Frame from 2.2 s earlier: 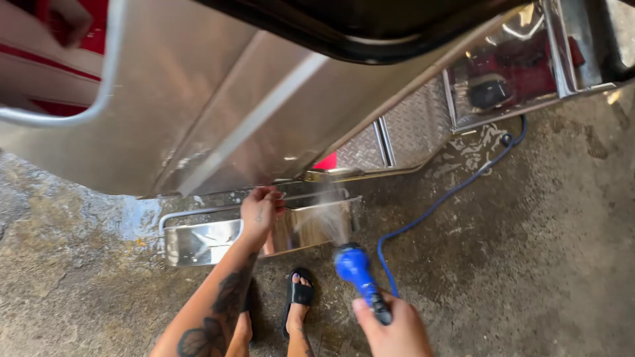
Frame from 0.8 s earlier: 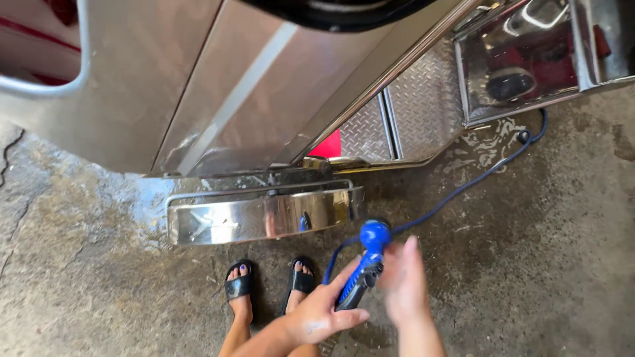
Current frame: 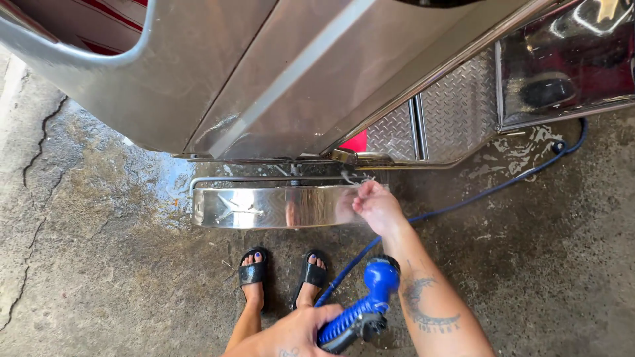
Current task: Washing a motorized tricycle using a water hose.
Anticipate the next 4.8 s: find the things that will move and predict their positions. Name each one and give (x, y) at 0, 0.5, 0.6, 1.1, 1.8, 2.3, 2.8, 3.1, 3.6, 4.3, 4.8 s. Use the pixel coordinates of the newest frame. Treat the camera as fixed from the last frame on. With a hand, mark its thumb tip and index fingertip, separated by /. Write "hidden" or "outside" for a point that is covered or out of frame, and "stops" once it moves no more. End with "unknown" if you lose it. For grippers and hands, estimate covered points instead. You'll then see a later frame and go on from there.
blue hose spray nozzle: (365, 305) (355, 281) (357, 282) (342, 268) (364, 264) (369, 257) (449, 239) (632, 195) (625, 231) (296, 202) (199, 181)
left hand: outside/(342, 331) (347, 333)/(343, 314) (349, 336)/(346, 317) (342, 309)/(346, 289) (365, 295)/(360, 290) (375, 300)/(363, 293) (438, 292)/(445, 254) (407, 28)/(409, 0) outside (202, 83)/(192, 40) (175, 71)/(146, 17)
right hand: (365, 196)/(365, 196) (360, 196)/(365, 198) (359, 199)/(362, 199) (357, 186)/(340, 190) (396, 195)/(388, 197) (393, 199)/(389, 194) (447, 268)/(442, 257) (605, 258)/(576, 244) outside/(634, 300) (299, 267)/(330, 252) (197, 232)/(232, 215)

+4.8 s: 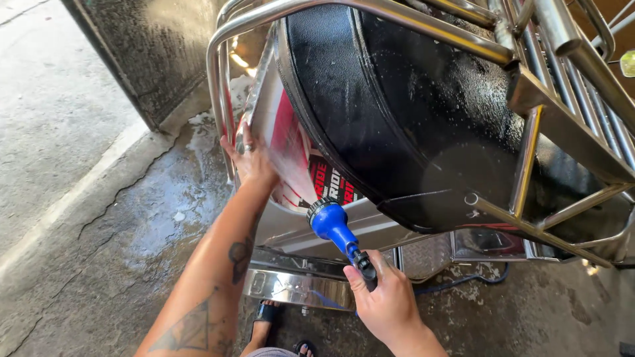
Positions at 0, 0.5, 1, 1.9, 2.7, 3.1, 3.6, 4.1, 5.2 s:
blue hose spray nozzle: (344, 240) (354, 235) (344, 235) (331, 181) (311, 188) (299, 187) (308, 203) (304, 191) (353, 247)
left hand: (274, 166)/(264, 134) (277, 163)/(281, 142) (277, 168)/(294, 150) (307, 159)/(304, 160) (263, 141)/(259, 119) (254, 143)/(263, 136) (269, 153)/(275, 137) (269, 163)/(272, 150) (291, 208)/(299, 187)
right hand: (349, 267)/(359, 259) (357, 262)/(364, 263) (349, 258)/(361, 260) (328, 206)/(337, 206) (314, 210)/(323, 203) (312, 213)/(318, 195) (309, 224)/(323, 221) (306, 212)/(316, 215) (354, 269)/(364, 272)

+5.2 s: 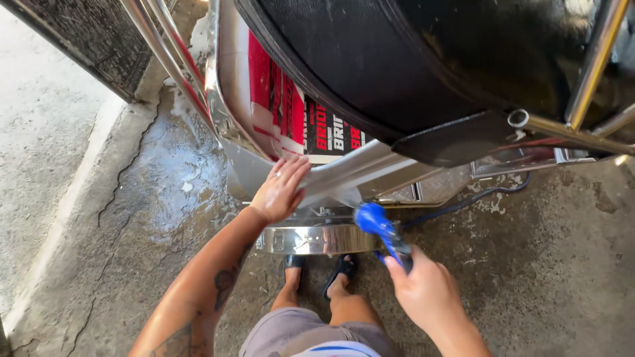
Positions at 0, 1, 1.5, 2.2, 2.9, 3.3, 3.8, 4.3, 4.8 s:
blue hose spray nozzle: (384, 233) (384, 345) outside (210, 251) (182, 179) (131, 156) (118, 141) (101, 117) (71, 92)
left hand: (304, 193)/(308, 168) (313, 251)/(319, 243) (281, 244)/(289, 240) (182, 199)/(198, 196) (197, 99)/(207, 107) (211, 85)/(220, 93) (201, 73)/(207, 80) (194, 84)/(200, 91) (197, 84)/(202, 90)
right hand: (389, 262)/(400, 259) outside outside (186, 289)/(217, 281) (158, 198)/(190, 193) (111, 187)/(138, 169) (89, 165)/(116, 159) (77, 139)/(106, 132) (55, 121)/(79, 108)

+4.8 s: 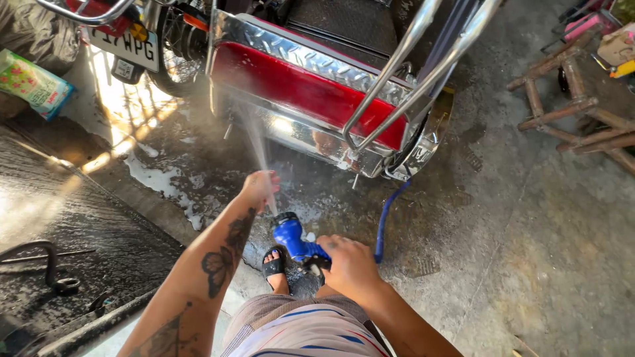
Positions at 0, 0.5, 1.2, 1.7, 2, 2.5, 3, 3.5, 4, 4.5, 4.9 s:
blue hose spray nozzle: (300, 246) (295, 251) (361, 252) (365, 277) (369, 275) (392, 262) (411, 246) (371, 199) (274, 122) (182, 121) (211, 111)
left hand: (270, 174)/(274, 174) (236, 182)/(241, 181) (265, 187)/(270, 188) (292, 190)/(292, 193) (302, 190)/(301, 191) (336, 194)/(337, 194) (308, 186)/(306, 183) (326, 151)/(333, 143) (232, 84)/(241, 92) (166, 105)/(169, 108) (174, 97)/(183, 99)
right hand: (323, 267)/(321, 243) (318, 270)/(320, 247) (370, 281)/(378, 266) (381, 302)/(385, 291) (383, 300)/(387, 286) (413, 282)/(413, 268) (438, 269)/(432, 249) (401, 229)/(391, 206) (287, 154)/(303, 140) (192, 140)/(206, 133) (209, 129)/(224, 123)

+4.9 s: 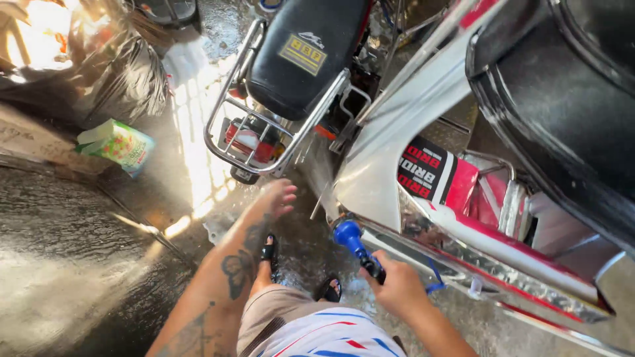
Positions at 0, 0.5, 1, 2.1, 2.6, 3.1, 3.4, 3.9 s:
blue hose spray nozzle: (357, 248) (357, 244) (336, 252) outside outside outside outside outside
left hand: (284, 183)/(290, 182) (315, 182)/(317, 183) (285, 168)/(287, 169) (545, 138)/(559, 118) outside outside outside outside
right hand: (358, 273)/(369, 264) (359, 267)/(370, 259) (340, 276)/(347, 259) outside outside outside outside outside

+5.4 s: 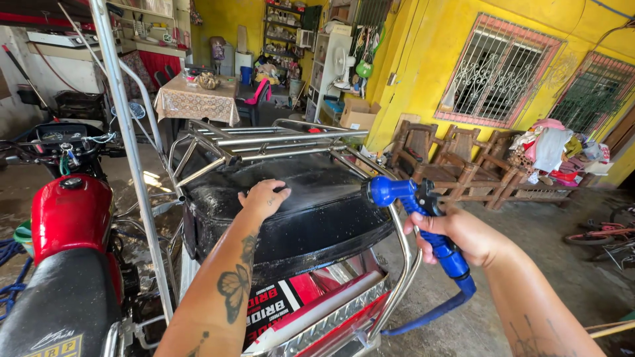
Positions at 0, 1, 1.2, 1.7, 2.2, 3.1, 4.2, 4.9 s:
blue hose spray nozzle: (413, 202) (378, 206) (363, 216) (291, 265) (205, 334) outside outside outside
left hand: (290, 191)/(282, 185) (207, 215)/(204, 218) (202, 217)/(199, 222) (152, 257)/(163, 260) (149, 299)/(159, 301) outside outside outside
right hand: (415, 216)/(409, 230) (374, 225)/(379, 236) (363, 234)/(365, 245) (299, 294)/(322, 300) outside/(234, 348) outside outside outside

